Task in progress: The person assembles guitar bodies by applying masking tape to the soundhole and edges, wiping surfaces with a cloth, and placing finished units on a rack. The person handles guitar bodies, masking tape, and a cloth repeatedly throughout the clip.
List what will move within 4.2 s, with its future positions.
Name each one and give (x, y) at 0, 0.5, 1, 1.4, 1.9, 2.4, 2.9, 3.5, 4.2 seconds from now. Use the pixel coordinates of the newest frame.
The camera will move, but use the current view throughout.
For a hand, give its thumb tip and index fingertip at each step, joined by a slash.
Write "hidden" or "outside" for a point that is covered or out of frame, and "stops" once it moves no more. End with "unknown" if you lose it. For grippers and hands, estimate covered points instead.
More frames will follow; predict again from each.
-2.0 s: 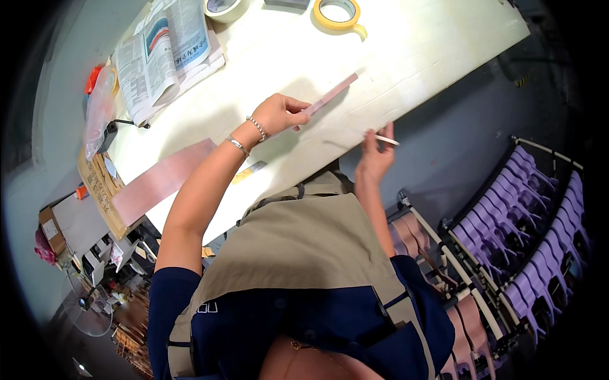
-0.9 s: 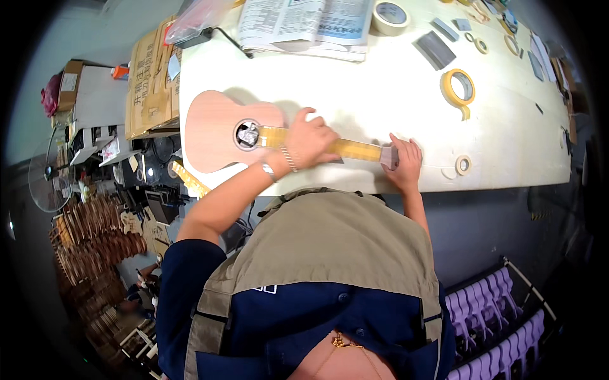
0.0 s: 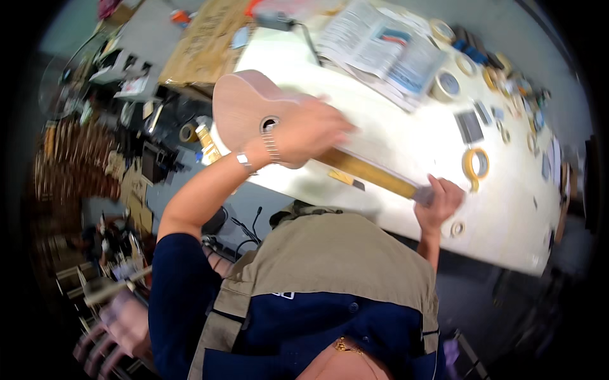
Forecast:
pinkish wooden ukulele with brown headstock: (281, 131) (225, 230) (155, 368) (146, 357) (141, 351) (141, 351) (141, 351) hidden hidden
pale wooden ukulele with dark gray headstock: hidden (184, 376) (184, 376) (184, 376) (184, 376) (169, 370) (232, 225) (290, 127) (307, 113)
newspaper sheet with red and blue picture: (366, 43) (366, 43) (366, 43) (366, 43) (366, 43) (366, 43) (366, 43) (372, 39) (384, 124)
left hand: (342, 145)/(350, 130) (150, 237)/(158, 203) outside (119, 375)/outside outside outside (298, 216)/(321, 198) (367, 65)/(365, 75) (375, 172)/(371, 132)
right hand: (430, 193)/(431, 178) (416, 124)/(475, 122) (290, 162)/(278, 141) (246, 188)/(236, 175) (231, 195)/(224, 180) (249, 220)/(237, 215) (359, 206)/(354, 184) (391, 178)/(397, 167) (413, 142)/(413, 132)

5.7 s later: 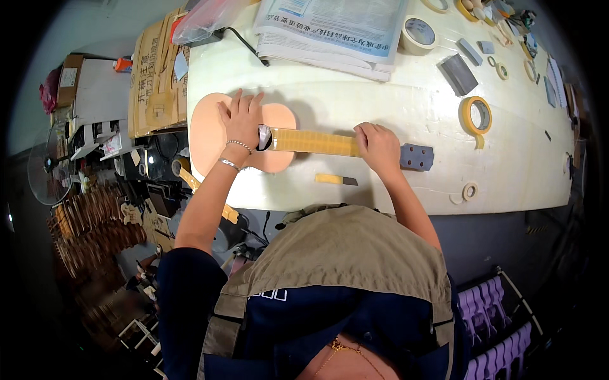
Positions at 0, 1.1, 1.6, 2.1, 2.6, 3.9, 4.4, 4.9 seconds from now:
pale wooden ukulele with dark gray headstock: (271, 139) (273, 137) (270, 137) (256, 118) (371, 124) (396, 143) stops
small roll of thin white masking tape: (470, 191) (470, 191) (470, 191) (471, 193) (469, 218) (447, 230) (503, 199) (504, 204)
left hand: (257, 126)/(262, 94) (278, 152)/(269, 145) (301, 164)/(310, 153) (228, 97)/(221, 62) (293, 127)/(305, 125) (338, 192)/(336, 190) (271, 140)/(272, 141) (266, 141)/(264, 139)
right hand: (361, 131)/(362, 132) (362, 128)/(367, 134) (365, 134)/(367, 135) (460, 192)/(461, 196) (464, 215)/(463, 207) (424, 221)/(469, 203) (496, 192)/(517, 190) (494, 195)/(515, 193)

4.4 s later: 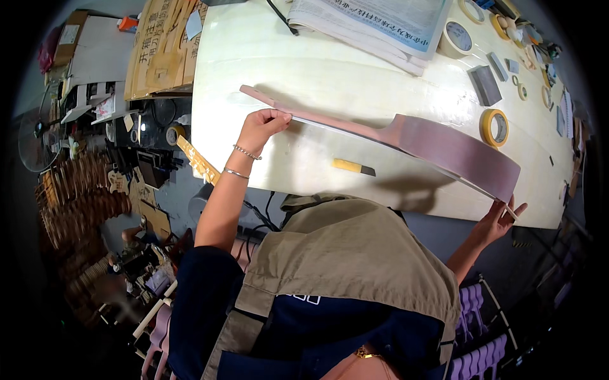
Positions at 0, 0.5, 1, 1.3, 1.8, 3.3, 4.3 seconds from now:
pale wooden ukulele with dark gray headstock: (423, 139) (423, 139) (423, 139) (423, 139) (423, 139) (549, 192) (446, 146)
small roll of thin white masking tape: (510, 211) (509, 215) (506, 209) (504, 208) (504, 209) (558, 290) (556, 299)
left hand: (286, 117)/(287, 117) (281, 117)/(279, 114) (282, 129)/(298, 114) (301, 135)/(325, 124) (361, 149)/(384, 144) unknown
right hand: (504, 202)/(522, 204) (501, 205)/(520, 207) (495, 199)/(517, 203) (494, 196)/(516, 201) (491, 195)/(515, 201) (527, 243)/(582, 229) unknown

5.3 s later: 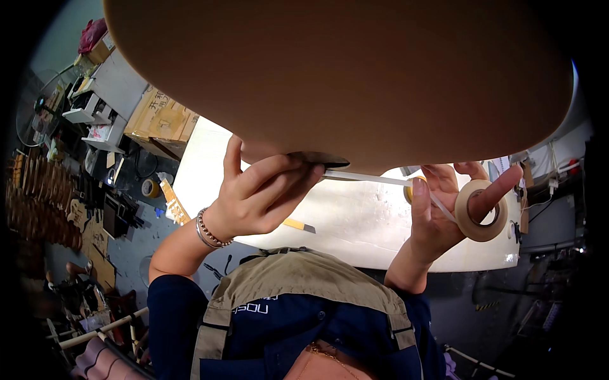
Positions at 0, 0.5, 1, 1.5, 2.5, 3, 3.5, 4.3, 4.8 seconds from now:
pale wooden ukulele with dark gray headstock: (324, 128) (298, 120) (208, 146) (282, 188) (281, 189) (278, 191) (285, 193) (280, 194) (287, 191)
small roll of thin white masking tape: (481, 210) (461, 188) (300, 183) (342, 203) (362, 220) (409, 227) stops
left hand: (300, 177)/(315, 173) (286, 177)/(301, 162) (221, 188)/(212, 182) (280, 215)/(276, 205) (268, 208)/(273, 208) (266, 213)/(271, 209) (283, 220)/(295, 208) (324, 235)/(348, 219) (363, 223)/(364, 219)
right hand: (412, 179)/(508, 171) (396, 171)/(495, 146) (272, 199)/(288, 152) (324, 217)/(340, 183) (346, 218)/(366, 202) (397, 223)/(414, 216) (395, 226)/(413, 217) (390, 226)/(409, 218) (386, 223)/(406, 214)

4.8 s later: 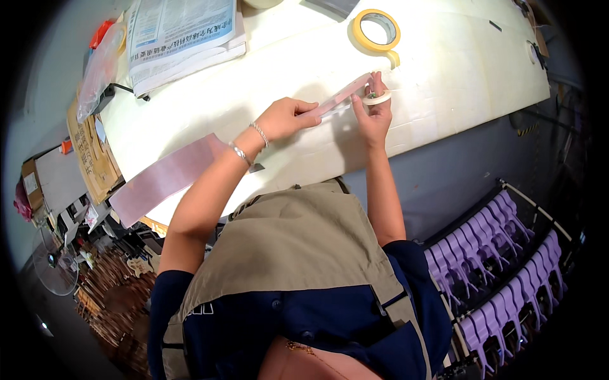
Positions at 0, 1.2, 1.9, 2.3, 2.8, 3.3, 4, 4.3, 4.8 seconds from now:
pale wooden ukulele with dark gray headstock: (195, 161) (181, 170) (190, 165) (192, 160) (225, 252) outside (269, 379) outside outside
small roll of thin white masking tape: (377, 98) (413, 114) stops
left hand: (314, 120)/(317, 109) (290, 154)/(282, 126) (202, 173)/(188, 158) (159, 183)/(145, 174) (169, 278)/(183, 249) outside outside outside outside
right hand: (352, 98)/(375, 73) (303, 140)/(294, 113) (318, 132)/(304, 112) (319, 126)/(307, 113) (156, 161)/(101, 249) (213, 213)/(188, 212) (209, 244)/(194, 243) (209, 239)/(197, 239) (229, 245)/(214, 248)

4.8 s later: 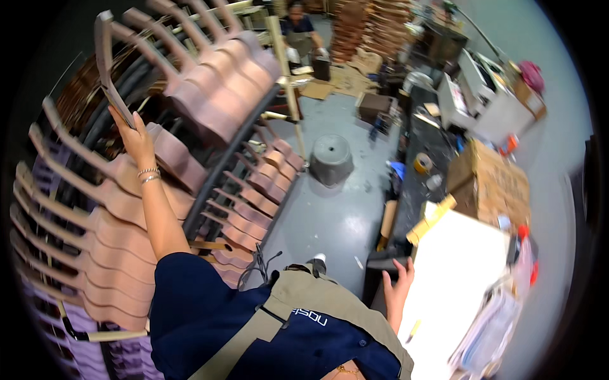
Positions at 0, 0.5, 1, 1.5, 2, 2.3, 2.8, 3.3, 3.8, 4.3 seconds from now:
pale wooden ukulele with mauve-brown headstock: (164, 147) (398, 245) (442, 276) (434, 279) (442, 297) (430, 314) (429, 320) (435, 316) (451, 298) (468, 319)
newspaper sheet with blue headline band: (488, 334) (488, 334) (488, 334) (479, 324) (483, 310) (487, 314) (491, 327) (490, 327) (485, 330) (498, 338)
left hand: (137, 110)/(110, 106) (407, 309)/(420, 328) (462, 335)/(463, 329) (497, 274)/(490, 262) (501, 271)/(494, 265) (498, 283)/(511, 273) (462, 328)/(469, 336) (467, 327)/(470, 335) (460, 336)/(466, 327) (487, 343)/(484, 348)
right hand: (386, 274)/(395, 261) (402, 343)/(422, 336) (401, 357)/(407, 358) (396, 359)/(404, 359) (401, 346)/(404, 351) (403, 344)/(407, 349) (404, 343)/(410, 348) (406, 343)/(410, 347) (399, 346)/(405, 352) (431, 368)/outside

